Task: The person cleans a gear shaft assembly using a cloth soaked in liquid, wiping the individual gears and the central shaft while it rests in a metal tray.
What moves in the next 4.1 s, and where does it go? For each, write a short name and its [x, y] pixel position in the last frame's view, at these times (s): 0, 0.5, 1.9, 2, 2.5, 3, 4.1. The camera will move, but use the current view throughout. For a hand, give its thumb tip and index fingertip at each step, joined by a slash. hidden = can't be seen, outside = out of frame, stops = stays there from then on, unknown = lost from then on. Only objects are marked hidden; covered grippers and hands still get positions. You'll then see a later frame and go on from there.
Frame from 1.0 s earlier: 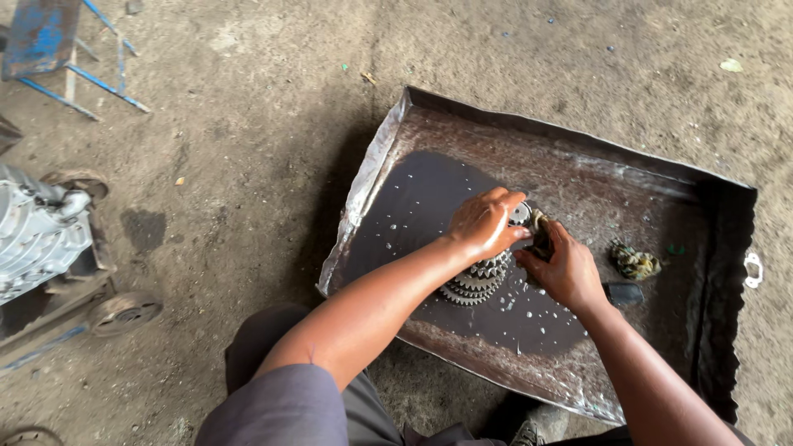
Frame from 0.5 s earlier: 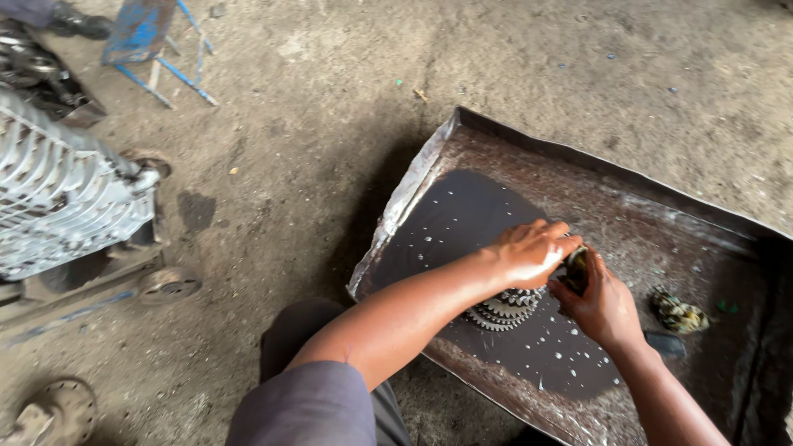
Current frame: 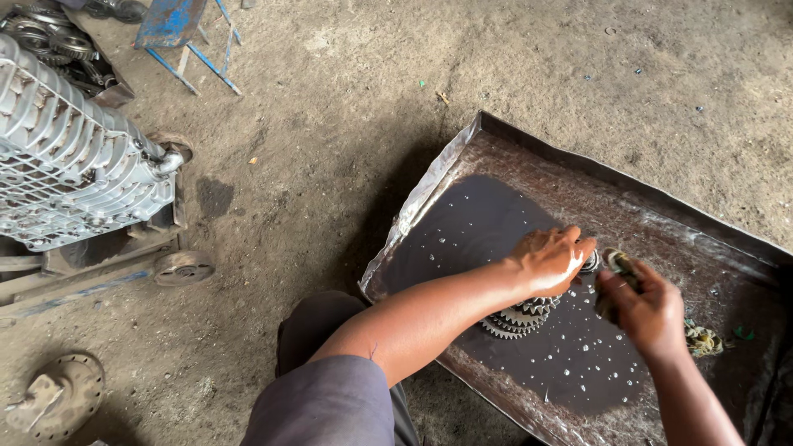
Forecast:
yellow-green wet cloth: [616, 278] [585, 259] [582, 268] [582, 269] [593, 275] [659, 254] [644, 179]
gear shaft assembly: [530, 307] [528, 317] [534, 321] [533, 321] [535, 321] [549, 316] [538, 311]
left hand: [576, 258]/[588, 240] [583, 291]/[586, 275] [593, 298]/[604, 250] [596, 300]/[607, 251] [599, 294]/[602, 244] [611, 295]/[605, 249] [587, 295]/[584, 244]
right hand: [606, 274]/[607, 267] [557, 274]/[591, 240] [580, 254]/[594, 252] [578, 262]/[595, 255] [571, 270]/[596, 264] [630, 249]/[636, 241] [625, 158]/[616, 188]

